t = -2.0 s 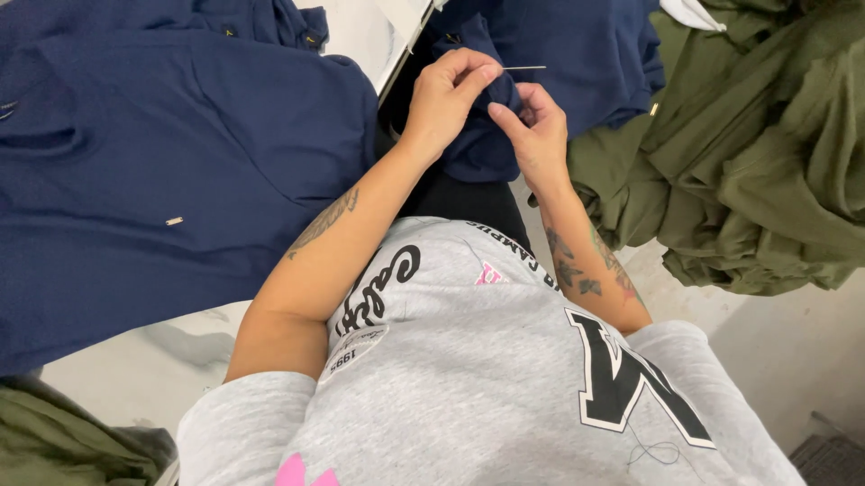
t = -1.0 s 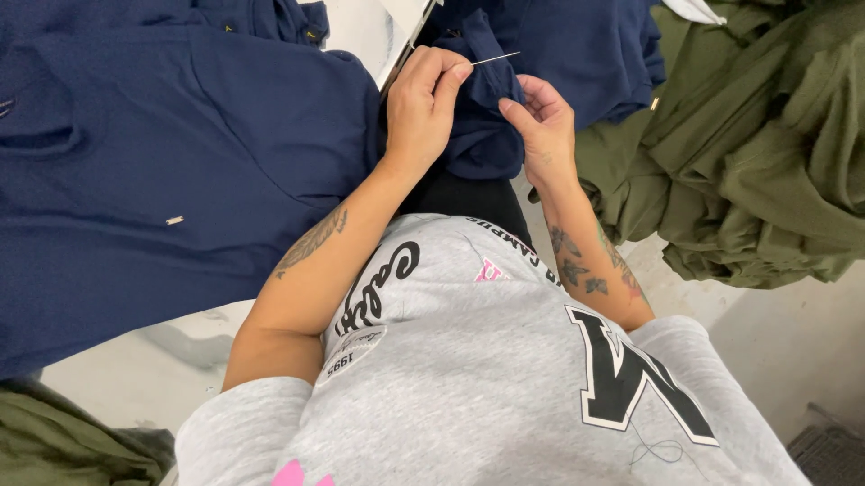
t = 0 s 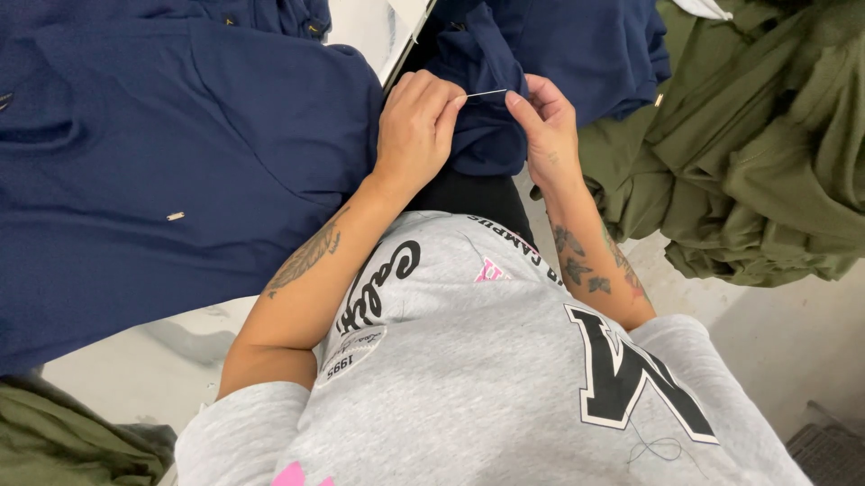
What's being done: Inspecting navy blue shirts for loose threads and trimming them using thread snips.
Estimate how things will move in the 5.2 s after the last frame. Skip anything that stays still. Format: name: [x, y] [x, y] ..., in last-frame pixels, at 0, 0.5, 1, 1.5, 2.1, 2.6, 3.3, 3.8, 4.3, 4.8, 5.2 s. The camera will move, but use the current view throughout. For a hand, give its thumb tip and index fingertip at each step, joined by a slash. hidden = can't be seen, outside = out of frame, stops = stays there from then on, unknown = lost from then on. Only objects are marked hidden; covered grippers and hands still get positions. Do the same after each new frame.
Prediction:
long metal needle: [485, 93] [484, 91] [481, 91] [491, 92] [494, 105] [497, 104] [497, 101] [500, 92] [505, 85] [505, 98] [505, 94]
left hand: [457, 94]/[458, 106] [456, 93]/[457, 104] [457, 95]/[455, 108] [463, 105]/[472, 107] [479, 116]/[491, 111] [483, 117]/[492, 112] [484, 111]/[492, 107] [486, 110]/[495, 103] [467, 81]/[468, 85] [505, 56]/[487, 75] [511, 79]/[490, 90]
right hand: [510, 94]/[509, 84] [506, 97]/[508, 85] [504, 99]/[509, 91] [518, 88]/[523, 82] [517, 96]/[510, 101] [525, 101]/[518, 102] [512, 100]/[505, 98] [539, 91]/[525, 81] [517, 89]/[514, 84] stops

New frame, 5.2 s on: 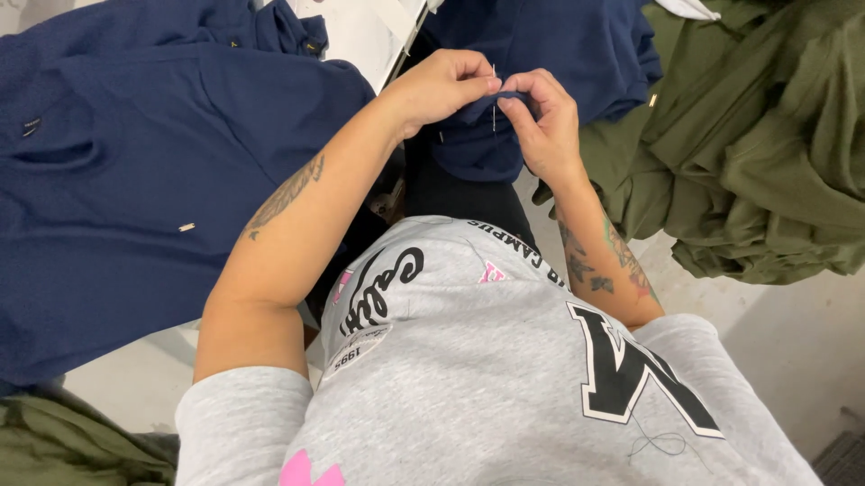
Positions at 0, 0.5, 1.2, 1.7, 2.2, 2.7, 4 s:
long metal needle: [493, 99] [487, 75] [476, 52] [468, 52] [459, 58] [459, 46] [471, 24]
left hand: [499, 84]/[479, 95] [491, 82]/[491, 84] [485, 72]/[481, 75] [470, 77]/[473, 74] [466, 76]/[466, 75] [466, 65]/[467, 61] [469, 57]/[478, 51]
right hand: [503, 96]/[501, 92] [498, 95]/[497, 92] [498, 94]/[497, 93] [491, 104]/[484, 103] [480, 103]/[476, 100] [465, 107]/[460, 99] [517, 95]/[515, 99]

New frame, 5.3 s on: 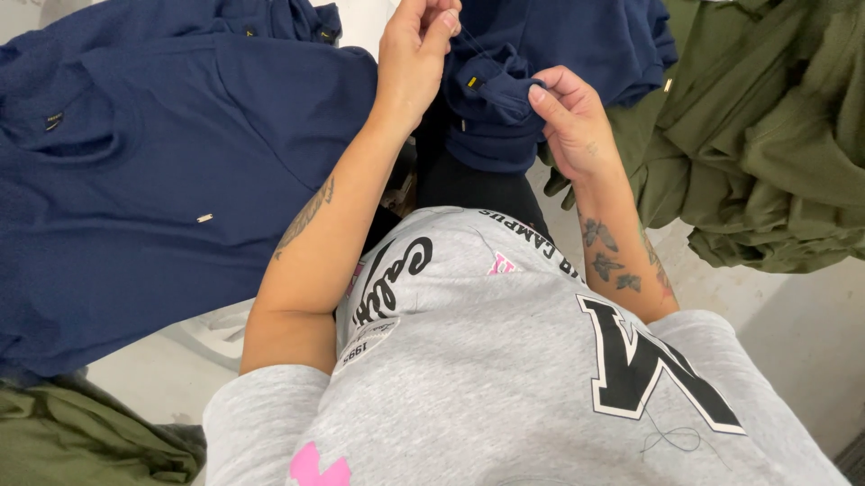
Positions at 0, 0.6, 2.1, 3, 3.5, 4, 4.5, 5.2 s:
long metal needle: hidden hidden [480, 27] [501, 23] [513, 20] [512, 25] [502, 23] [500, 26]
left hand: [449, 17]/[458, 11] [445, 14]/[453, 14] [478, 54]/[480, 56] [491, 24]/[498, 26] [504, 45]/[512, 44] [495, 53]/[506, 51] [491, 46]/[500, 47] [493, 53]/[501, 50]
right hand: [531, 89]/[531, 91] [530, 89]/[529, 93] [584, 61]/[574, 69] [526, 119]/[523, 113] [527, 102]/[523, 123] [512, 125]/[511, 115] [517, 120]/[508, 112] [522, 103]/[510, 102]

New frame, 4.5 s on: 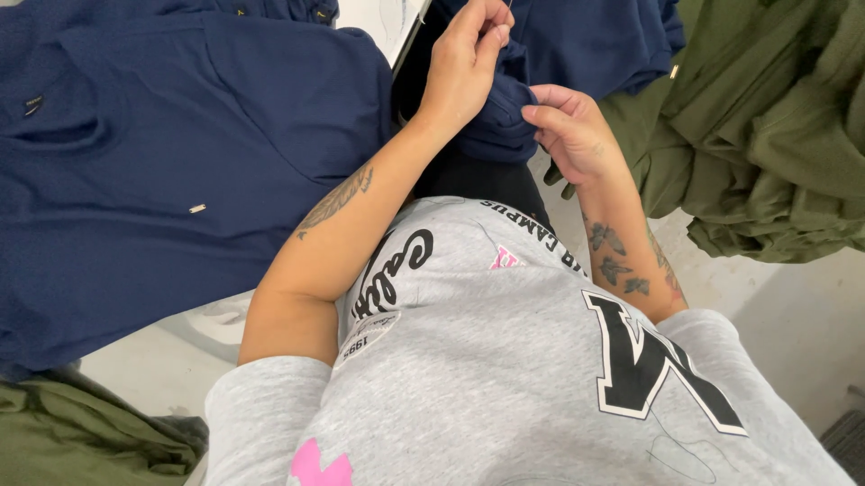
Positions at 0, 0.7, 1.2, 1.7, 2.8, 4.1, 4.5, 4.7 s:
long metal needle: [510, 7] [507, 10] [503, 10] [501, 10] [494, 13] [496, 9] outside [506, 10]
right hand: [523, 109]/[513, 101] [527, 92]/[515, 91] [515, 110]/[521, 104] [519, 100]/[518, 104] [521, 112]/[527, 76] [513, 104]/[514, 107] [510, 107]/[525, 86] [529, 87]/[551, 106]

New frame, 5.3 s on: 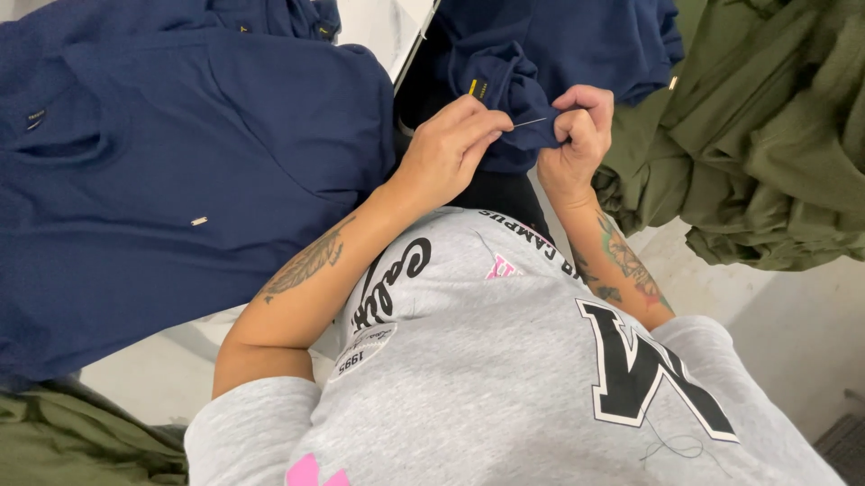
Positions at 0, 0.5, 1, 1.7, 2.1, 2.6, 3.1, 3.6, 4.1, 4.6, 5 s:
navy blue shirt: [538, 68] [536, 71] [536, 71] [535, 72] [537, 73] [536, 74] [535, 72] [534, 64] [541, 65] [555, 67] [557, 66]
long metal needle: [527, 123] [520, 124] [514, 126] [510, 135] [520, 139] [521, 131] [522, 129] hidden hidden hidden hidden
left hand: [494, 129]/[509, 130] [475, 115]/[494, 119] [462, 117]/[489, 124] [465, 121]/[485, 133] [464, 122]/[488, 138] [472, 115]/[492, 129] [474, 115]/[496, 127] [504, 117]/[495, 135] [512, 113]/[524, 118] [522, 118]/[537, 118] [520, 121]/[531, 121]
right hand: [549, 107]/[562, 139] [550, 106]/[563, 138] [543, 108]/[560, 141] [542, 119]/[545, 129] [564, 134]/[558, 132] [567, 133]/[561, 131] [564, 132]/[561, 130] [550, 136]/[554, 138] [555, 121]/[555, 121] [565, 113]/[555, 114] [565, 119]/[549, 103]

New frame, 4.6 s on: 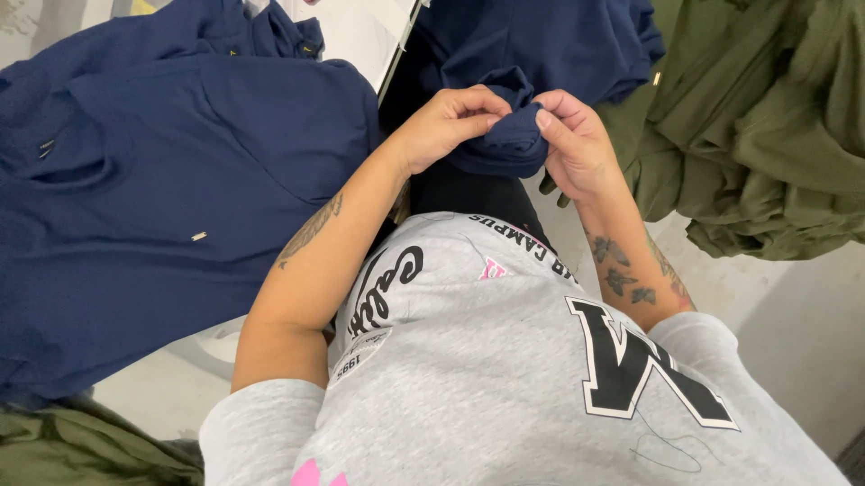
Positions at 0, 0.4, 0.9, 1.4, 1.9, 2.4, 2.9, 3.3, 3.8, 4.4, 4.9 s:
left hand: [500, 122]/[514, 120] [497, 124]/[508, 123] [499, 126]/[508, 127] [500, 128]/[511, 125] [492, 130]/[509, 122] [492, 130]/[507, 123] [493, 131]/[507, 125] [490, 130]/[507, 120] stops
right hand: [540, 114]/[532, 115] [540, 119]/[524, 105] [530, 130]/[527, 102] [528, 125]/[535, 106] [532, 125]/[539, 102] [531, 125]/[540, 106] [525, 127]/[546, 111] [530, 123]/[549, 107] [524, 126]/[543, 107] stops

